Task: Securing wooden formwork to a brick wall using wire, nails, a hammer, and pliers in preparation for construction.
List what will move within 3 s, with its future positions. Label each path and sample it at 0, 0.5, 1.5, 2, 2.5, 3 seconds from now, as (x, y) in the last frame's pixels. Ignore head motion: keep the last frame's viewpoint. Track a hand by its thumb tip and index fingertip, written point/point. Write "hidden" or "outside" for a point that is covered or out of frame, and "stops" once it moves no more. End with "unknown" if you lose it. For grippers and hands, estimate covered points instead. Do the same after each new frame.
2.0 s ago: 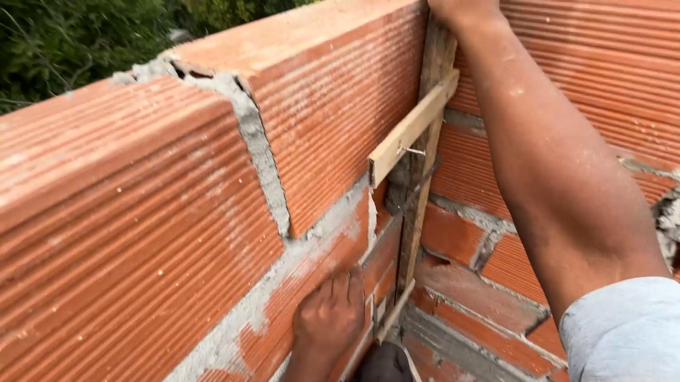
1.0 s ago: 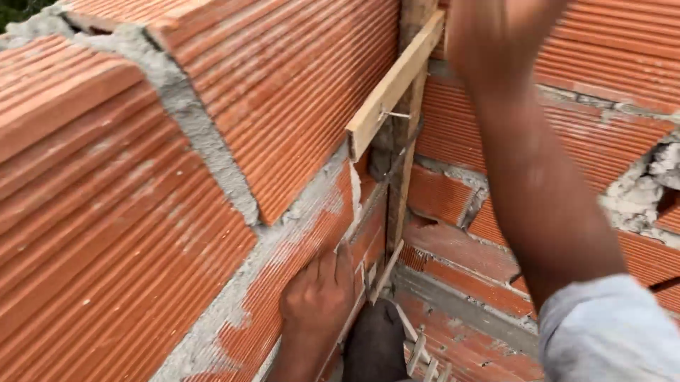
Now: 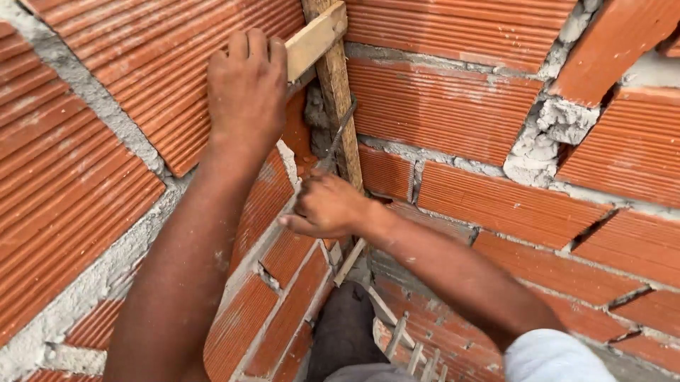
wooden formwork board with cross slats: (339, 101) (331, 118) (312, 132) (308, 131) stops
short steel rebar rod: (330, 153) (323, 161) (320, 169) stops
left hand: (263, 98)/(268, 46) (270, 125)/(277, 61) (245, 169)/(238, 105) (223, 155)/(230, 98) (221, 160)/(227, 101) (225, 160)/(234, 103)
right hand: (281, 221)/(319, 226) (280, 224)/(311, 222) (337, 188)/(354, 167) (329, 166)/(339, 143) (338, 169)/(343, 158) (329, 161)/(337, 164)

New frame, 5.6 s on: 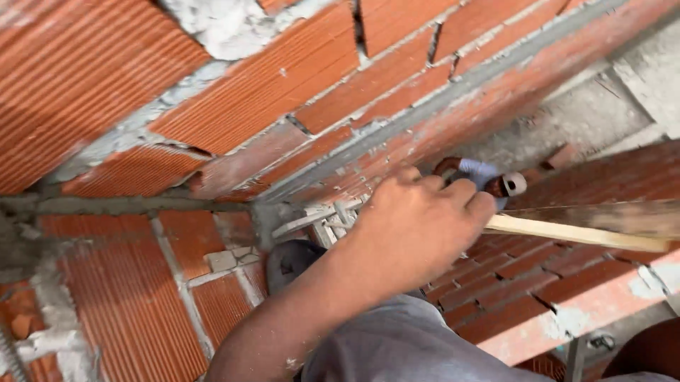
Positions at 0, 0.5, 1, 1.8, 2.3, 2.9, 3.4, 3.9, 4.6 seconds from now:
wooden formwork board with cross slats: (590, 223) (476, 204) (477, 197) hidden hidden hidden hidden hidden hidden
short steel rebar rod: (9, 319) (9, 319) (9, 319) (9, 319) (13, 295) (228, 266) (340, 229) (384, 222) (389, 219)
left hand: (453, 217)/(467, 214) (331, 191)/(324, 143) (183, 311)/(156, 291) outside outside (253, 367)/(248, 348) (345, 290)/(340, 276) (359, 280)/(361, 269) (355, 270)/(352, 260)

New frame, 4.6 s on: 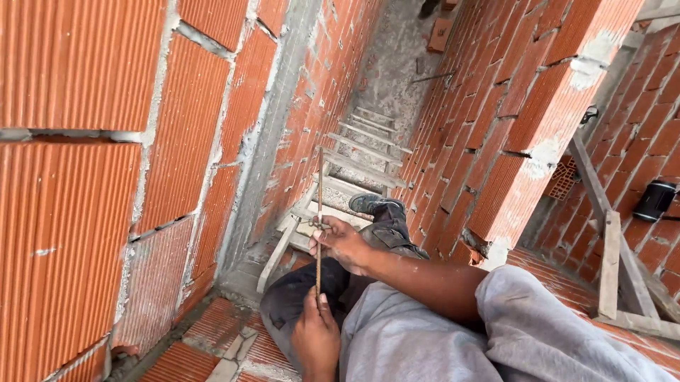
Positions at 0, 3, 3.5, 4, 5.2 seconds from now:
left hand: (324, 299)/(317, 288) (224, 350)/(196, 346) (161, 354)/(145, 356) (232, 343)/(231, 341) (260, 329)/(264, 323)
right hand: (319, 236)/(315, 222) (163, 256)/(154, 253) unknown

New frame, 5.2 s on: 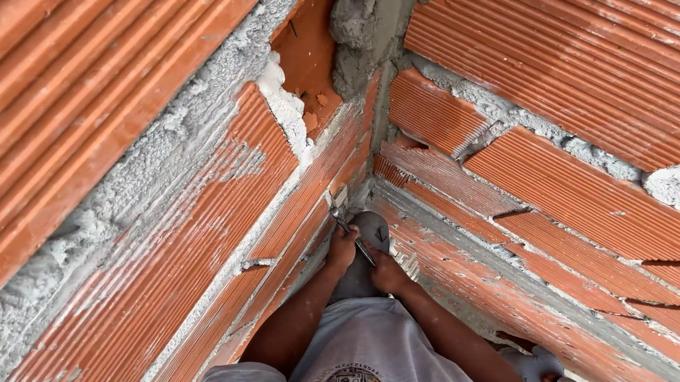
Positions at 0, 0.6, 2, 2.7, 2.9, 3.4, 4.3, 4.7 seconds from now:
long black pliers: (358, 243) (369, 259) (391, 233) (364, 257) (368, 260) (375, 255) (379, 251) (371, 257)
left hand: (355, 227)/(355, 229) (361, 227)/(354, 231) (374, 227)/(367, 224) (359, 234)/(355, 231) (355, 232)/(357, 228) (356, 223)/(355, 223) (371, 236)/(366, 235) (367, 237)/(360, 231)
right hand: (370, 267)/(363, 243) (379, 287)/(398, 299) (426, 256)/(432, 253) (389, 304)/(381, 270) (389, 307)/(379, 270) (398, 296)/(391, 264) (408, 288)/(394, 258) (395, 301)/(383, 267)

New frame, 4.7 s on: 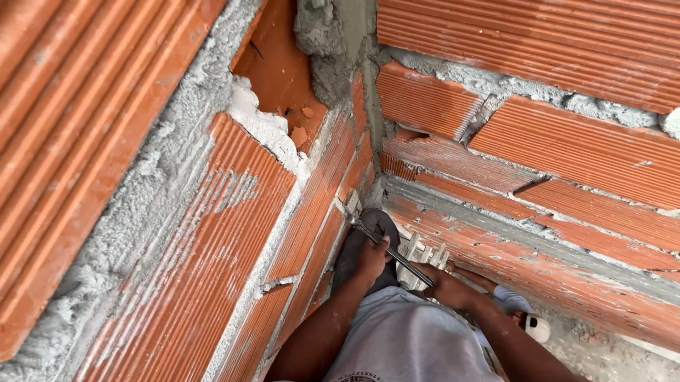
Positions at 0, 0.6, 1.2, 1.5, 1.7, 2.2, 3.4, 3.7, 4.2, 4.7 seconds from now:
long black pliers: (395, 255) (394, 252) (392, 253) (392, 251) (391, 253) (401, 254) (449, 281) (458, 292) (479, 357) outside
small wooden block: (352, 202) (352, 202) (352, 202) (352, 202) (352, 202) (352, 202) (366, 207) (370, 208) (419, 221) outside
left hand: (387, 236)/(379, 231) (389, 234)/(377, 234) (387, 238)/(383, 237) (386, 237)/(380, 235) (386, 237)/(378, 233) (399, 256)/(377, 242) (386, 219)/(372, 206) (373, 229)/(370, 209) (409, 236)/(407, 224) (563, 356)/(590, 337)
right hand: (428, 295)/(409, 263) (415, 274)/(428, 285) (417, 279)/(416, 261) (417, 276)/(421, 274) (410, 277)/(423, 284) (410, 303)/(426, 307) (460, 320)/(460, 301) (463, 329)/(461, 317) (475, 374)/(473, 377) outside

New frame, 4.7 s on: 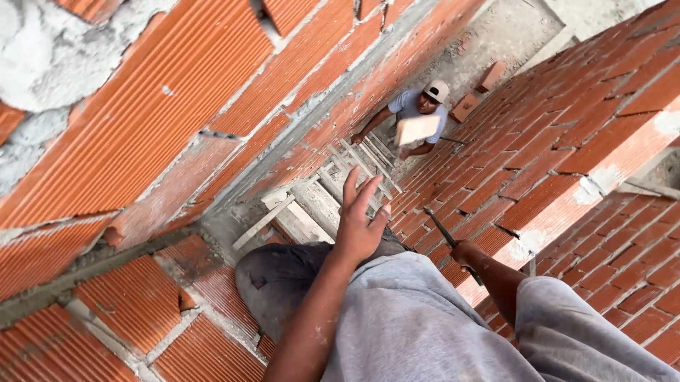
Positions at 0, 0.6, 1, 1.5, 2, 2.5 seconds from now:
long black pliers: (450, 242) (396, 228) (424, 228) (416, 237) (426, 236) (407, 199)
left hand: (383, 210)/(378, 176) (276, 273)/(266, 263) (215, 288)/(189, 278) (203, 288)/(199, 276) (213, 268)/(183, 246) (196, 272)/(175, 256)
right hand: (451, 259)/(454, 260) (403, 242)/(399, 235) (429, 246)/(427, 238) (427, 259)/(420, 246) (428, 248)/(424, 248) (407, 213)/(413, 219)

